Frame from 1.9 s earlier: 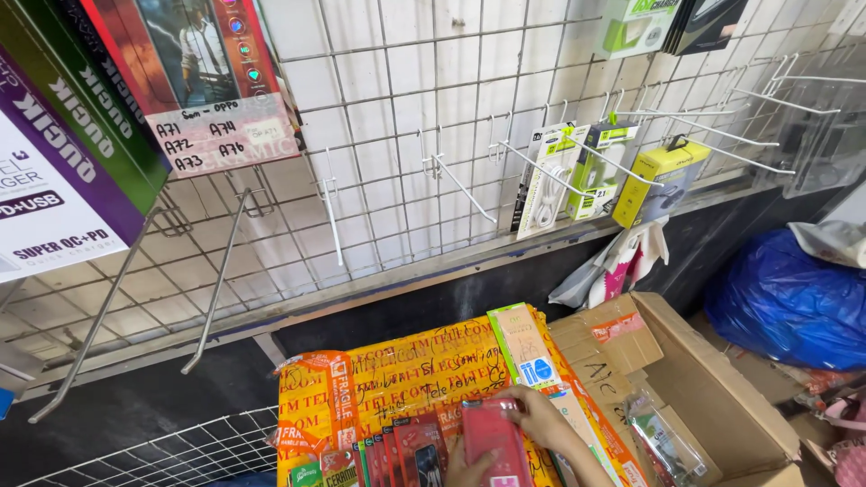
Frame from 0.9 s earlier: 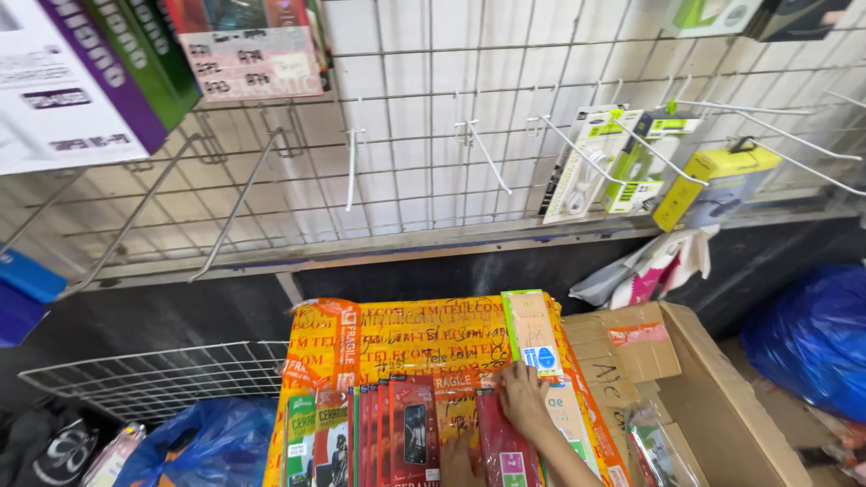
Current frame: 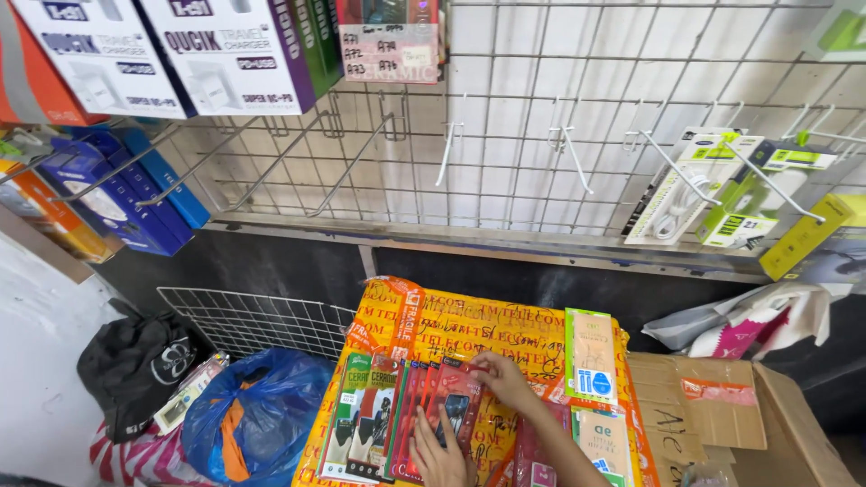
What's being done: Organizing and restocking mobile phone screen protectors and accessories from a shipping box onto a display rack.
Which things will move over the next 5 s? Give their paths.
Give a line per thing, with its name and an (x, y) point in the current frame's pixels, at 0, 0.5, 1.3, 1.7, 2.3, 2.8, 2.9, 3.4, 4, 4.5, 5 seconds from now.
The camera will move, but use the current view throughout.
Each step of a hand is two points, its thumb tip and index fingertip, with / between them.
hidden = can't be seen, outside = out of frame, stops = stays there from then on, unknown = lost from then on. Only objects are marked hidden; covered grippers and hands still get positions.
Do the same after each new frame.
red screen protector sleeve: (456, 406) (497, 395) (533, 394) (512, 365) (492, 365) (489, 373) (489, 375) (483, 376) (469, 372) (501, 387) (499, 379)
red screen protector in clear wrap: hidden hidden hidden hidden hidden hidden hidden (539, 345) (558, 353) (524, 394) (519, 378)
left hand: (462, 451)/(435, 404) (479, 410)/(499, 403) (500, 399)/(518, 400) (527, 417)/(480, 340) (488, 398)/(463, 345) (485, 402)/(469, 352) (485, 403)/(468, 352) (482, 412)/(463, 351) (488, 385)/(467, 363) (489, 370)/(503, 373) outside/(628, 454)
right hand: (471, 374)/(472, 364) (530, 365)/(529, 334) (588, 344)/(587, 331) (554, 340)/(549, 330) (526, 352)/(527, 338) (518, 361)/(514, 354) (518, 361)/(515, 357) (563, 343)/(564, 333) (596, 331)/(598, 304) (529, 354)/(534, 325) (524, 342)/(521, 327)

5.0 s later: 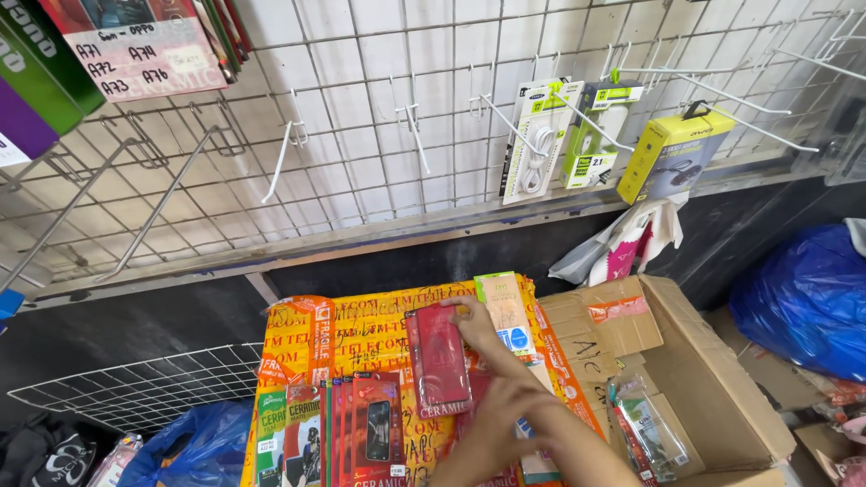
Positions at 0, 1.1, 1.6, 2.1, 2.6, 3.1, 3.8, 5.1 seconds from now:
red screen protector sleeve: (432, 361) (440, 350) (454, 326) (452, 332) hidden hidden hidden hidden
red screen protector in clear wrap: (442, 357) (445, 344) (458, 318) (451, 321) (455, 306) stops
red screen protector sleeve: (377, 427) (377, 427) (377, 427) (377, 427) (377, 427) (375, 406) (416, 380) (439, 374)
left hand: (553, 442)/(548, 397) (431, 382)/(427, 367) (443, 374)/(442, 358) (443, 387)/(435, 362) (406, 446)/(353, 411) (406, 442)/(361, 397) (382, 388)/(430, 378) (429, 401)/(415, 371)
right hand: (448, 318)/(441, 305) (462, 311)/(456, 294) (474, 291)/(472, 275) (464, 305)/(462, 285) (388, 391)/(385, 362) (400, 366)/(398, 351) (452, 342)/(435, 306) (463, 327)/(455, 325)

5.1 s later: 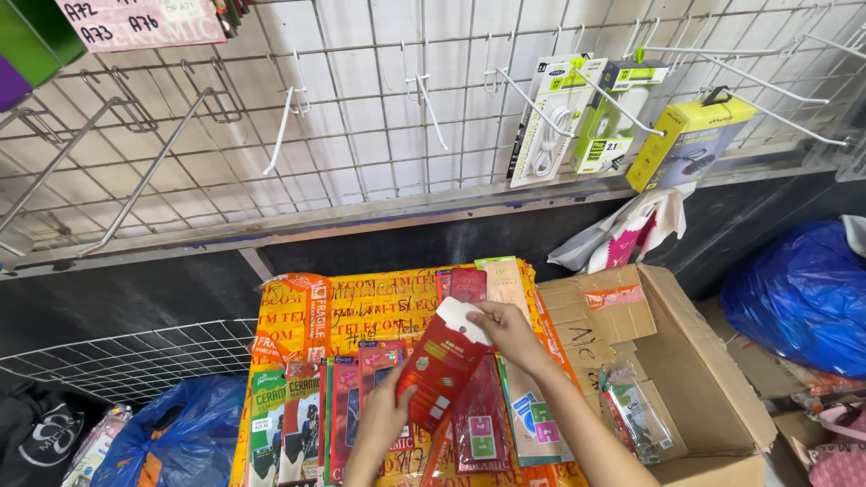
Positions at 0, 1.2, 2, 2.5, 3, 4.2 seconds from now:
red screen protector sleeve: (441, 365) (422, 364) (415, 378) (414, 370) (412, 359) (420, 311)
red screen protector with wipe sachets: hidden hidden (464, 324) (448, 369) (429, 357) (429, 312)
left hand: (427, 391)/(413, 360) (439, 393)/(404, 340) (436, 403)/(385, 348) (396, 353)/(422, 352) (417, 354)/(421, 348) (409, 350)/(408, 328)
right hand: (466, 318)/(457, 315) (455, 352)/(454, 342) (500, 310)/(496, 294) (466, 331)/(469, 320) (453, 318)/(450, 311) (440, 287)/(447, 276)

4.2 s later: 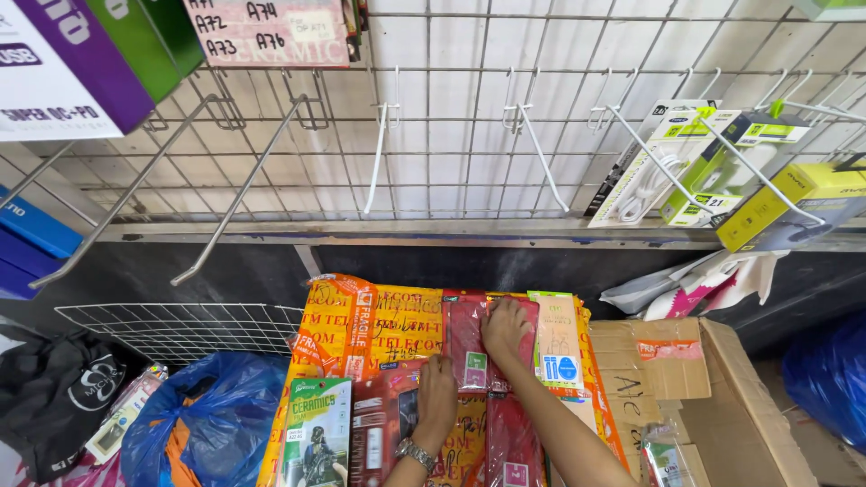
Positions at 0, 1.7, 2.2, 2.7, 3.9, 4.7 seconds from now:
red screen protector sleeve: (403, 413) (475, 424) (471, 425) (490, 415) (516, 466) (533, 455)
left hand: (445, 383)/(446, 359) (471, 484)/(451, 426) unknown
right hand: (484, 317)/(493, 306) (494, 364)/(482, 347) (521, 392)/(515, 355) (552, 357)/(534, 366) (515, 398)/(513, 394) (493, 407)/(494, 399)

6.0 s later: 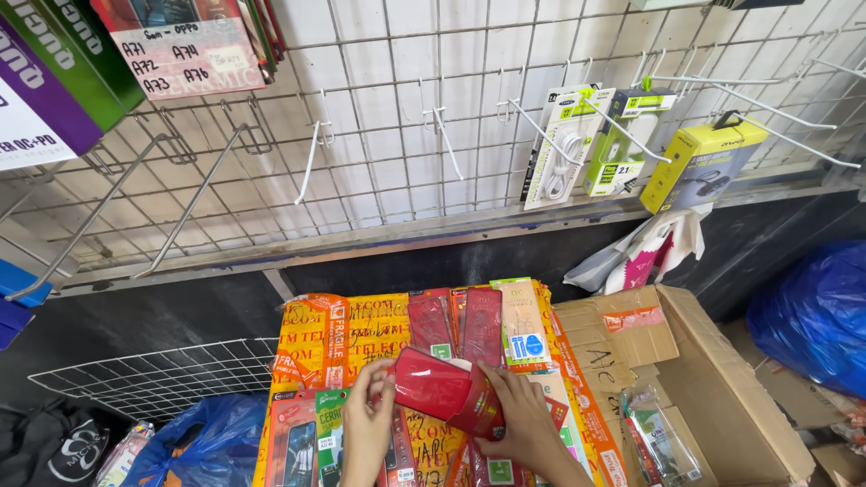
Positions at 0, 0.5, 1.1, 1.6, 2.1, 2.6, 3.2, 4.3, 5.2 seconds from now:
red screen protector sleeve: (490, 409) (477, 444) (473, 423) (468, 428) (488, 411) (498, 429) hidden hidden hidden
red screen protector in clear wrap: (433, 384) (402, 384) (387, 448) (441, 440) (479, 410) (493, 423) (477, 436) (456, 453) (456, 453)
green Ceramics screen protector sleeve: (334, 440) (334, 440) (334, 440) (334, 440) (334, 440) (334, 440) (334, 440) (361, 437) (480, 403)
left hand: (394, 382)/(392, 365) (348, 353)/(347, 337) (381, 355)/(387, 362) (418, 351)/(426, 357) (461, 365)/(440, 345) (486, 446)/(469, 411) (475, 459)/(451, 415) (437, 450)/(413, 409) (455, 407)/(452, 377)
right hand: (478, 446)/(482, 361) (476, 422)/(479, 381) (483, 398)/(481, 378) (483, 382)/(470, 387) (497, 369)/(496, 371) (508, 387)/(514, 362) (498, 397)/(500, 372) (431, 406)/(421, 400) (475, 435)/(493, 367)

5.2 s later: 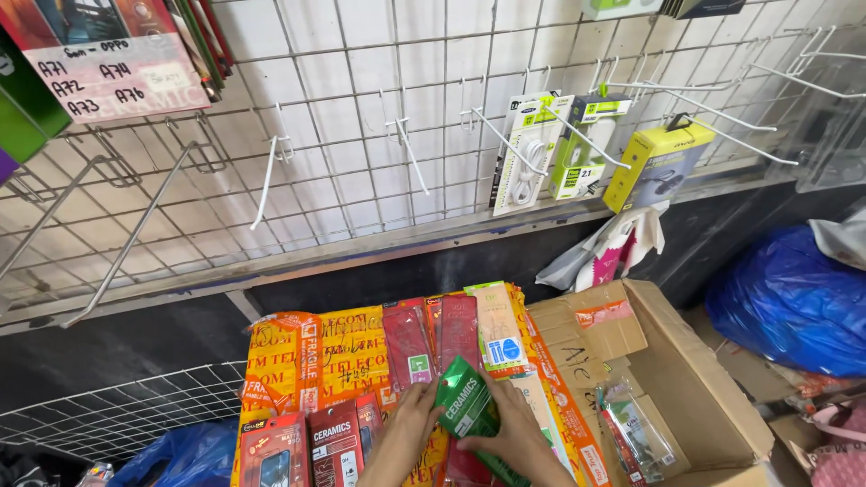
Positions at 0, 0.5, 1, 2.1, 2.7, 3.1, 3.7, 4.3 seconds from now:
green Ceramics screen protector sleeve: (476, 417) (462, 410) (448, 423) (455, 459) (455, 459) (494, 438) (523, 432) (506, 442)
white screen protector with wipe sachets: hidden hidden hidden (367, 409) (440, 451) (485, 446) (536, 422) (519, 415)
left hand: (441, 412)/(436, 381) (410, 396)/(409, 380) (432, 425)/(431, 405) (310, 361)/(315, 354) (428, 398)/(429, 392) (467, 426)/(466, 413) (510, 458)/(505, 432) (482, 466)/(485, 445)
right hand: (463, 439)/(476, 369) (465, 442)/(466, 370) (455, 454)/(456, 382) (476, 451)/(496, 398) (472, 424)/(470, 422) (502, 409)/(517, 385) (562, 422)/(568, 398) (528, 415)/(536, 392)

